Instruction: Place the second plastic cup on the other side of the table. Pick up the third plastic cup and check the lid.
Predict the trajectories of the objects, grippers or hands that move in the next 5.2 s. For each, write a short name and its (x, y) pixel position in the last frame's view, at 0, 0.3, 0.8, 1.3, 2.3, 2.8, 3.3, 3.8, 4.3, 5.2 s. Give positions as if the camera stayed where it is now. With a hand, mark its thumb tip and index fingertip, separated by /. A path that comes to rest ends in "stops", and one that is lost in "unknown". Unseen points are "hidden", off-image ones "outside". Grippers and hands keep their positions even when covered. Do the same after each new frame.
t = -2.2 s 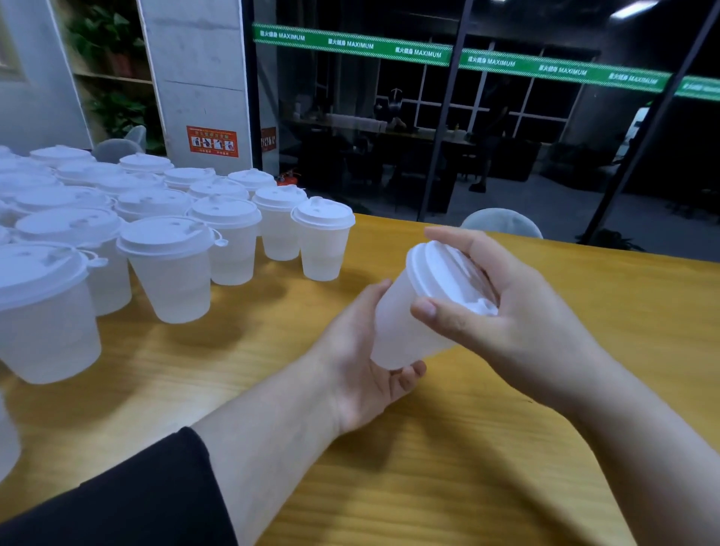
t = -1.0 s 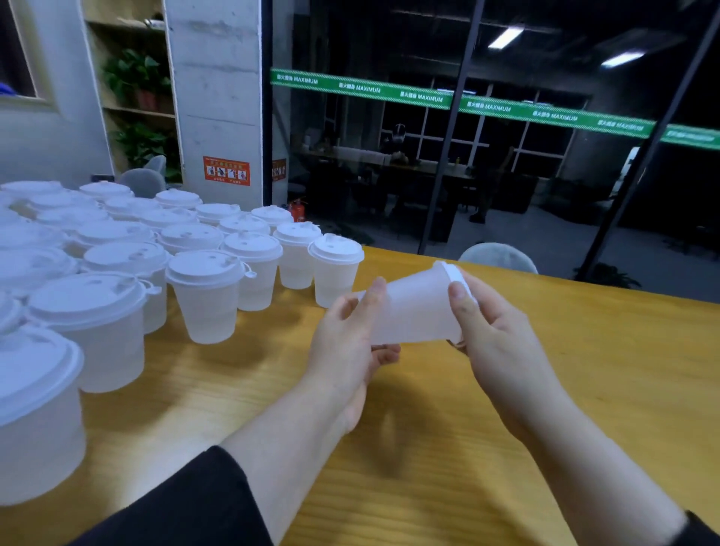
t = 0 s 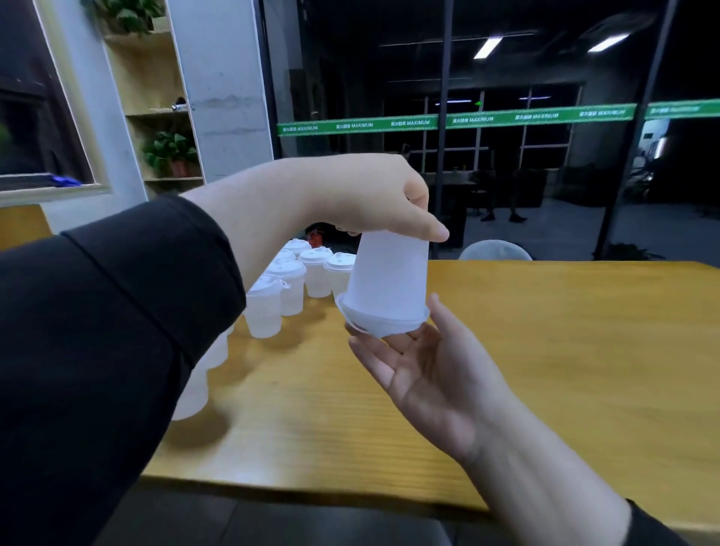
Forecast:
translucent plastic cup with white lid: (387, 279) (409, 265) (479, 320) (607, 342) outside outside outside hidden hidden hidden
translucent plastic cup with white lid: (190, 392) (190, 392) (190, 392) (190, 392) (190, 392) (190, 392) (190, 392) (190, 392) (172, 371) (376, 327)
left hand: (445, 229)/(409, 231) (449, 219)/(422, 215) (445, 276)/(471, 298) (596, 309)/(593, 319) outside outside (693, 276)/(691, 296) (324, 307)/(332, 313) (120, 365)/(117, 360) (351, 288)/(365, 294)
right hand: (429, 296)/(383, 300) (458, 272)/(402, 281) (475, 295)/(486, 268) (599, 332)/(629, 288) outside outside outside (381, 295)/(373, 302) (191, 337)/(178, 344) (416, 321)/(409, 317)

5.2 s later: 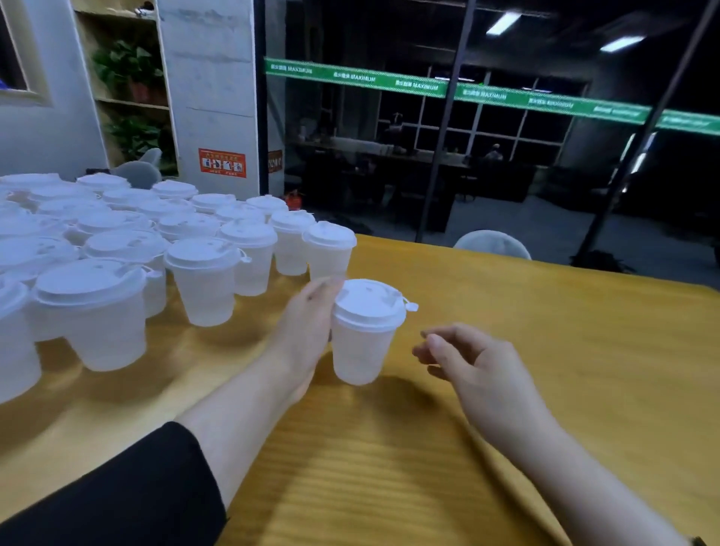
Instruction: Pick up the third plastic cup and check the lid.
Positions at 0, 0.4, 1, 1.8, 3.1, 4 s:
translucent plastic cup with white lid: (366, 331) (368, 332) (382, 342) (367, 336) (389, 313) (372, 269)
left hand: (340, 277)/(358, 286) (360, 290)/(378, 283) (370, 300)/(395, 289) (326, 263)/(354, 274) (381, 293)/(401, 319) (352, 225)/(343, 260)
right hand: (429, 338)/(419, 331) (416, 309)/(406, 306) (425, 311)/(409, 308) (363, 363)/(365, 278) (399, 307)/(398, 248) (411, 290)/(404, 262)

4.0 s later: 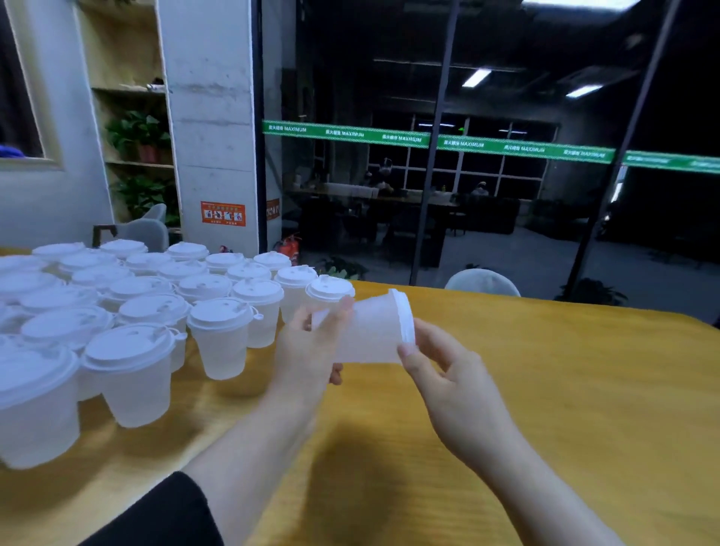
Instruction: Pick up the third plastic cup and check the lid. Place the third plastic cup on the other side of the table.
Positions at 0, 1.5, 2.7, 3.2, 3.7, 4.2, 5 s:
translucent plastic cup with white lid: (369, 329) (601, 459) outside outside hidden hidden hidden
translucent plastic cup with white lid: (328, 299) (328, 299) (328, 299) (328, 299) (328, 299) (329, 304) (381, 343)
left hand: (351, 291)/(344, 317) (561, 374)/(585, 404) outside (660, 347)/(671, 366) (307, 341)/(322, 353) (322, 311)/(307, 299) (369, 312)/(382, 319)
right hand: (402, 343)/(395, 318) (623, 409)/(595, 379) outside outside (394, 315)/(374, 330) (360, 294)/(351, 301) (391, 341)/(382, 340)

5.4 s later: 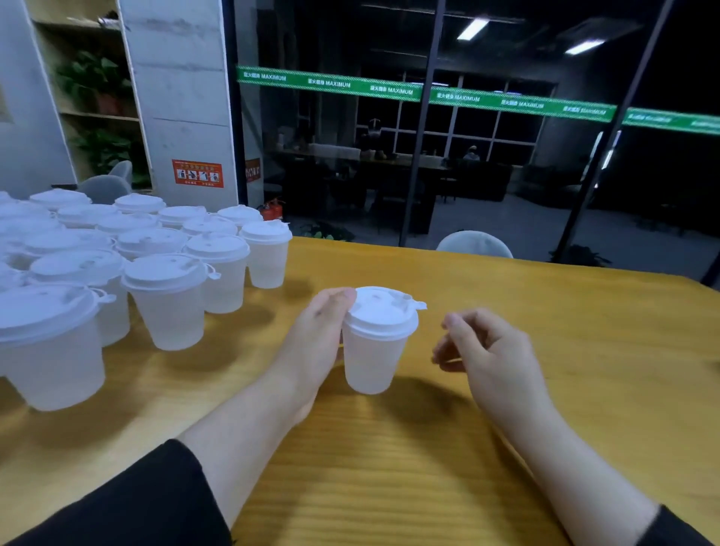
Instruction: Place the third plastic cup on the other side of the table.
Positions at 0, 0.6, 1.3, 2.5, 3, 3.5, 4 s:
translucent plastic cup with white lid: (376, 339) (382, 336) (387, 341) (381, 310) (375, 324) (381, 326) (374, 305)
left hand: (348, 291)/(365, 298) (383, 300)/(378, 279) (381, 304)/(388, 285) (334, 285)/(376, 309) (361, 317)/(385, 330) (364, 311)/(391, 331) (348, 268)/(361, 297)
right hand: (448, 316)/(440, 330) (433, 304)/(426, 305) (431, 312)/(415, 309) (370, 305)/(404, 249) (362, 335)/(374, 260) (370, 320)/(380, 255) (390, 294)/(407, 245)

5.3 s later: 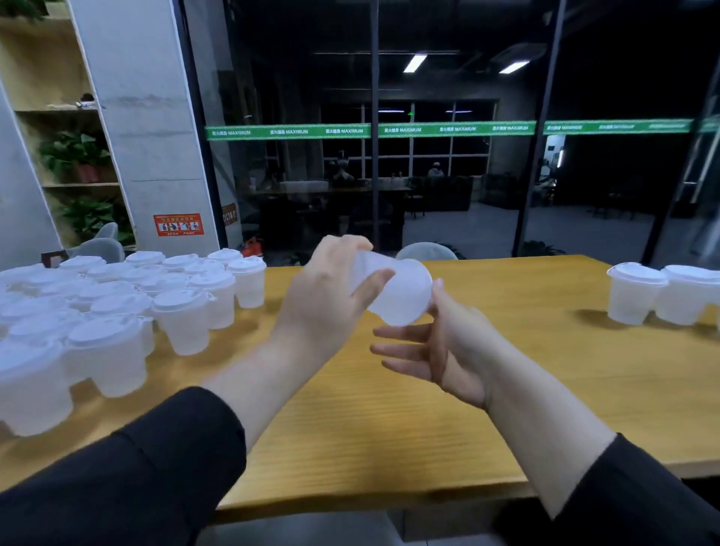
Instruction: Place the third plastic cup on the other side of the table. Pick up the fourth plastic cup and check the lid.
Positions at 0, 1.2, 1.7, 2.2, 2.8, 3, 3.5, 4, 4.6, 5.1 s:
translucent plastic cup with white lid: (391, 288) (709, 328) outside outside hidden hidden hidden hidden hidden hidden
translucent plastic cup with white lid: (184, 321) (184, 321) (184, 321) (184, 321) (184, 321) (184, 321) (186, 316) (295, 314) (322, 318) (324, 318)
left hand: (388, 266)/(370, 249) (668, 298)/(692, 315) (696, 284)/(706, 300) (559, 276)/(576, 294) (197, 314)/(217, 328) (185, 325)/(186, 325) (164, 304)/(167, 302) (263, 287)/(287, 297) (302, 284)/(309, 279) (311, 291)/(323, 291)
right hand: (435, 281)/(399, 305) outside/(716, 310) outside (637, 289)/(618, 298) (279, 295)/(271, 303) (233, 295)/(223, 305) (216, 289)/(194, 301) (301, 319)/(310, 303) (331, 324)/(337, 301) (340, 298)/(338, 301)

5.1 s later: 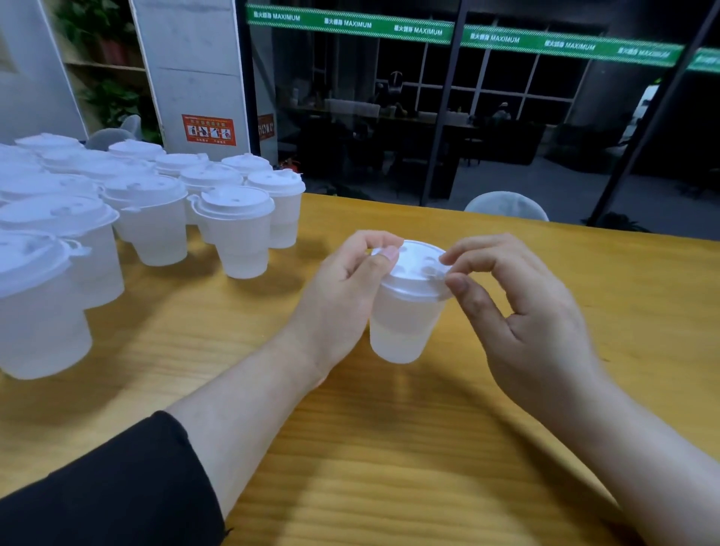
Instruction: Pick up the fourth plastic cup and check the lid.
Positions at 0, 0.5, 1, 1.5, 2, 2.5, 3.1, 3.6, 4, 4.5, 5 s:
translucent plastic cup with white lid: (407, 301) (410, 305) (408, 306) (409, 305) (393, 295) (411, 282) (418, 286) (409, 270) (408, 241) (562, 288) outside
left hand: (394, 246)/(413, 248) (402, 251)/(417, 252) (402, 249)/(415, 252) (403, 246)/(408, 235) (347, 232)/(390, 264) (391, 273)/(416, 290) (397, 256)/(416, 283) (377, 240)/(399, 270) (374, 139)/(360, 193) outside/(674, 142) unknown
right hand: (457, 272)/(447, 276) (444, 275)/(436, 275) (434, 285)/(438, 281) (411, 298)/(442, 262) (376, 282)/(409, 214) (397, 262)/(413, 194) (414, 264)/(424, 197) (394, 261)/(434, 188) (495, 229)/(439, 215) (632, 372)/(496, 335) outside/(695, 396)

